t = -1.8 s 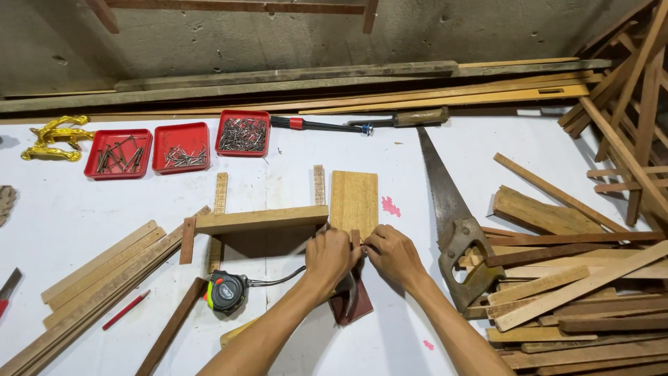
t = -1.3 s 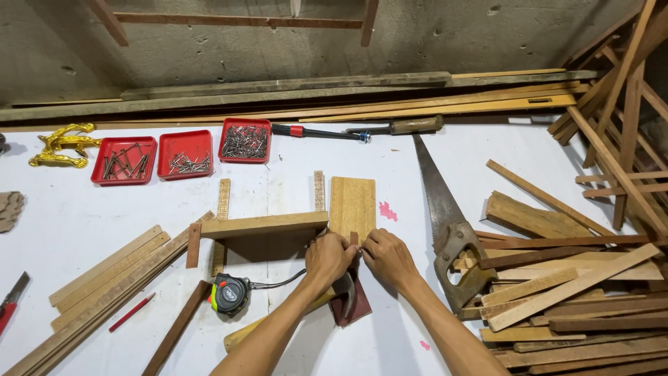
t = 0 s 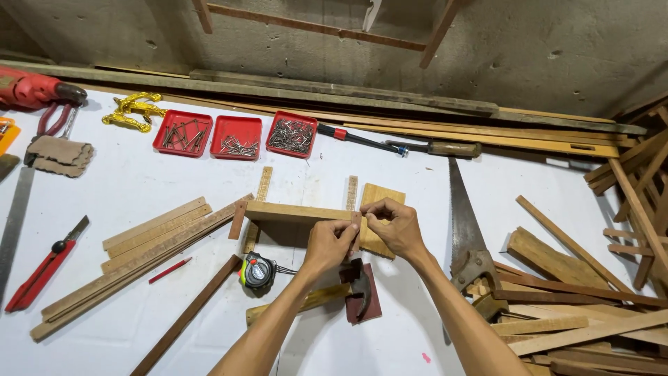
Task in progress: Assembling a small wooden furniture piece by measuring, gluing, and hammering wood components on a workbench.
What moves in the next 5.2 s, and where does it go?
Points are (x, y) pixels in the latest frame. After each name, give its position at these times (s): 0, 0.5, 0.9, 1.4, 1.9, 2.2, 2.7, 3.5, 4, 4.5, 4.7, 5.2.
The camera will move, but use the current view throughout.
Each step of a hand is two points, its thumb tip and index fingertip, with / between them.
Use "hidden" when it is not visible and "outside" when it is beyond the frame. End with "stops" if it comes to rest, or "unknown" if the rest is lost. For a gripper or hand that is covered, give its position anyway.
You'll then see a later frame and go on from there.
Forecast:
claw hammer with wooden handle: (315, 299) (315, 299) (315, 299) (315, 299) (310, 293) (316, 255) (317, 233) (314, 230) (316, 231) (327, 230) (332, 227) (325, 225)
left hand: (356, 224)/(359, 242) (357, 225)/(358, 246) (356, 225)/(359, 244) (348, 228)/(350, 244) (330, 299)/(326, 283) (320, 264)/(308, 261) (324, 244)/(343, 204) (322, 239)/(331, 199) (322, 242)/(332, 202) (328, 248)/(347, 211) (335, 240)/(351, 203) (331, 241)/(345, 200)
right hand: (369, 215)/(368, 215) (363, 215)/(363, 214) (357, 219)/(359, 216) (357, 218)/(358, 218) (357, 220)/(357, 220) (359, 220)/(360, 219) (358, 221)/(358, 222) (359, 219)/(359, 218) (358, 223)/(358, 213) stops

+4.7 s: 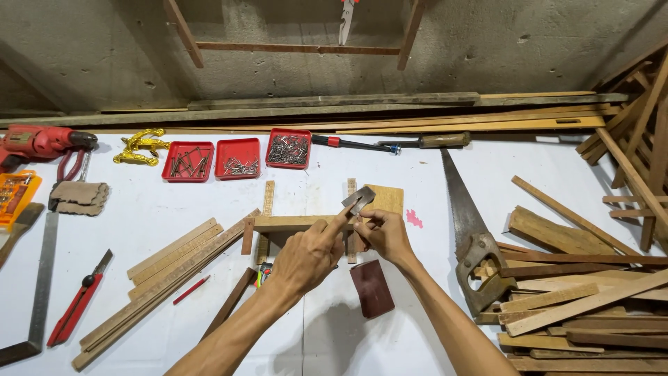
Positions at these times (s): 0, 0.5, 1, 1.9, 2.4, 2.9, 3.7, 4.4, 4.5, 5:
claw hammer with wooden handle: (332, 227) (326, 225) (324, 235) (332, 230) (320, 223) (389, 273) (391, 302) stops
small wooden bench frame: (299, 223) (299, 223) (299, 223) (299, 223) (299, 223) (299, 223) (299, 223) (314, 224) (310, 228) (295, 218)
short reddish wooden strip: (359, 237) (359, 235) (360, 234) (361, 230) (358, 227) (357, 223) (357, 223) (367, 234) (369, 236) (360, 231)
left hand: (337, 240)/(348, 202) (334, 240)/(342, 200) (330, 245)/(342, 210) (341, 243)/(349, 206) (325, 232)/(323, 210) (408, 276)/(400, 265) (371, 256)/(366, 250) (287, 210)/(274, 203) (267, 200)/(255, 214) (246, 206)/(246, 222)
right hand: (357, 225)/(357, 215) (356, 223)/(358, 215) (356, 220)/(358, 212) (358, 218)/(355, 215) (362, 214)/(368, 199) (433, 252)/(432, 238) (382, 250)/(383, 217) (369, 208)/(370, 217) (373, 205)/(369, 222) (355, 205)/(354, 222)

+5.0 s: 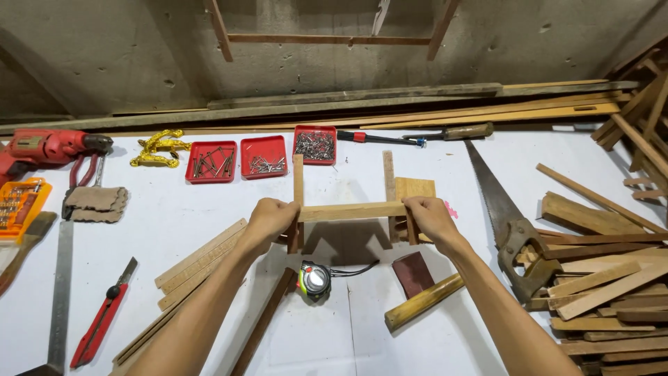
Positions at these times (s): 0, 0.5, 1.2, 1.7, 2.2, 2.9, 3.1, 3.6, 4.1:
small wooden bench frame: (352, 213) (348, 215) (349, 228) (353, 229) (351, 232) (350, 233) (348, 234) (351, 232) (346, 229)
short reddish wooden strip: (411, 226) (405, 240) (403, 253) (405, 255) (403, 256) (400, 259) (399, 260) (401, 258) hidden
left hand: (297, 206)/(296, 223) (298, 227)/(290, 205) (299, 238)/(293, 217) (299, 238)/(297, 220) (302, 254)/(292, 224) (301, 265)/(306, 246) (299, 264)/(305, 246) (342, 264)/(336, 248) (390, 244)/(397, 227)
right hand: (406, 199)/(403, 217) (408, 224)/(413, 198) (403, 238)/(407, 210) (409, 239)/(412, 217) (410, 241)/(415, 217) (411, 251)/(404, 227) (413, 251)/(403, 229) (412, 250)/(404, 226) (406, 247)/(400, 226)

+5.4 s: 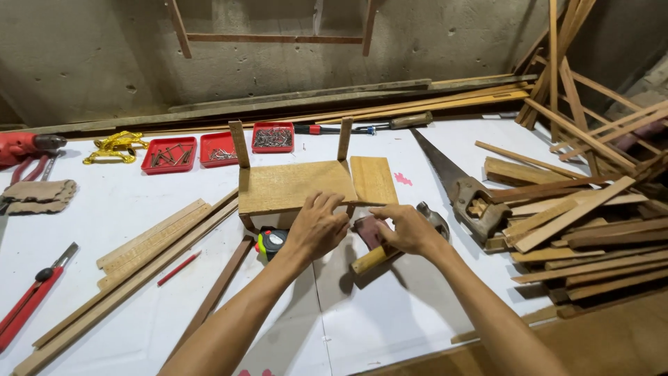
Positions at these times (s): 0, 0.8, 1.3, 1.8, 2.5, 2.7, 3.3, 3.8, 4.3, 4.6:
claw hammer with wooden handle: (397, 247) (422, 243) (428, 240) stops
small wooden bench frame: (295, 188) (295, 188) (295, 188) (295, 188) (293, 177) (288, 174) (291, 182) (295, 191) stops
maroon sandpaper block: (369, 231) (374, 235) (379, 237) stops
left hand: (346, 226)/(337, 225) (413, 276)/(408, 257) (399, 265)/(386, 249) (304, 250)/(297, 221) (260, 209)/(259, 181) (257, 200)/(249, 172) (257, 210)/(251, 185) (259, 216)/(250, 195) (259, 217)/(251, 197) (246, 207)/(234, 186)
right hand: (380, 225)/(371, 211) (422, 248)/(419, 233) (417, 251)/(412, 224) (339, 231)/(333, 201) (324, 209)/(303, 160) (325, 202)/(306, 160) (330, 184)/(339, 167) (343, 187)/(353, 181) (345, 186)/(356, 178) (348, 184)/(359, 178)

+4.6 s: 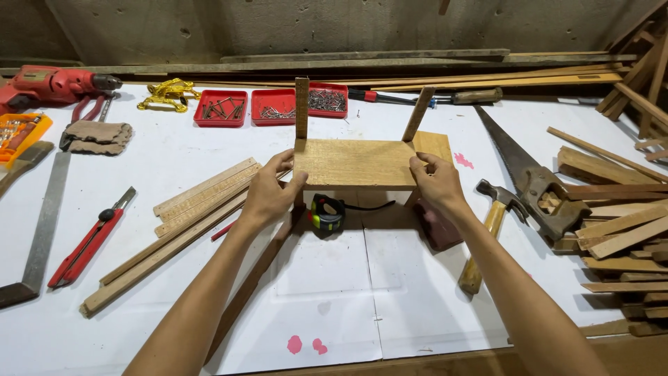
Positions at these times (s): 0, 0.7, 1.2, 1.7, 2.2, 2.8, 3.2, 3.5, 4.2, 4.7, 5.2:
small wooden bench frame: (356, 164) (355, 154) (359, 155) (361, 150) (361, 150) (361, 150) (361, 150) (361, 150) (361, 150) (361, 158) (391, 171)
small rectangular wooden board: (434, 149) (434, 149) (434, 149) (434, 149) (434, 156) (466, 146) (464, 153) (417, 155) (373, 123) (374, 124) (390, 117)
left hand: (306, 174)/(293, 150) (302, 163)/(303, 160) (319, 175)/(304, 155) (412, 195)/(404, 182) (425, 163)/(417, 165) (474, 154)/(454, 149) (470, 166)/(445, 151) (398, 184)/(410, 155) (337, 139)/(348, 124) (343, 142)/(346, 132) (370, 132)/(365, 127)
right hand: (412, 160)/(421, 156) (411, 163)/(415, 148) (414, 167)/(417, 152) (458, 177)/(464, 151) (459, 158)/(460, 142) (484, 139)/(483, 134) (490, 145)/(485, 138) (444, 145)/(452, 128) (422, 139)/(429, 133) (408, 139)/(407, 136) (436, 136)/(429, 144)

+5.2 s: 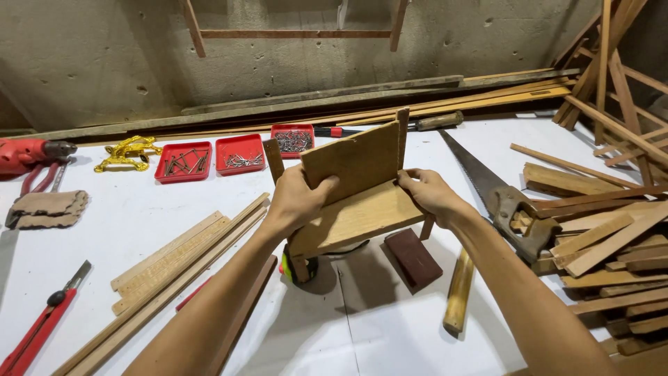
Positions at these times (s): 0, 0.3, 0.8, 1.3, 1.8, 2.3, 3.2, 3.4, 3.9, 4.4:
small wooden bench frame: (357, 218) (368, 240) (356, 236) (344, 232) (340, 237) (340, 243) (335, 239) stops
small rectangular wooden board: (351, 164) (356, 185) (353, 184) (349, 182) (344, 185) (343, 187) (348, 215) (344, 224) (337, 230) (336, 228)
short reddish wooden strip: (427, 228) (443, 241) (421, 249) (406, 253) (404, 258) hidden hidden hidden hidden hidden
left hand: (333, 180)/(329, 174) (335, 207)/(327, 198) (310, 205)/(317, 189) (304, 194)/(309, 173) (295, 201)/(304, 184) (299, 201)/(292, 180) (308, 225)/(307, 214) (307, 232)/(307, 227) (262, 221)/(260, 216) (269, 211)/(279, 208)
right hand: (400, 174)/(396, 180) (411, 190)/(406, 190) (409, 209)/(399, 188) (392, 201)/(390, 194) (390, 206)/(389, 199) (392, 210)/(395, 194) (404, 204)/(404, 187) (390, 214)/(392, 215) (336, 255)/(332, 205) (334, 270)/(306, 203)

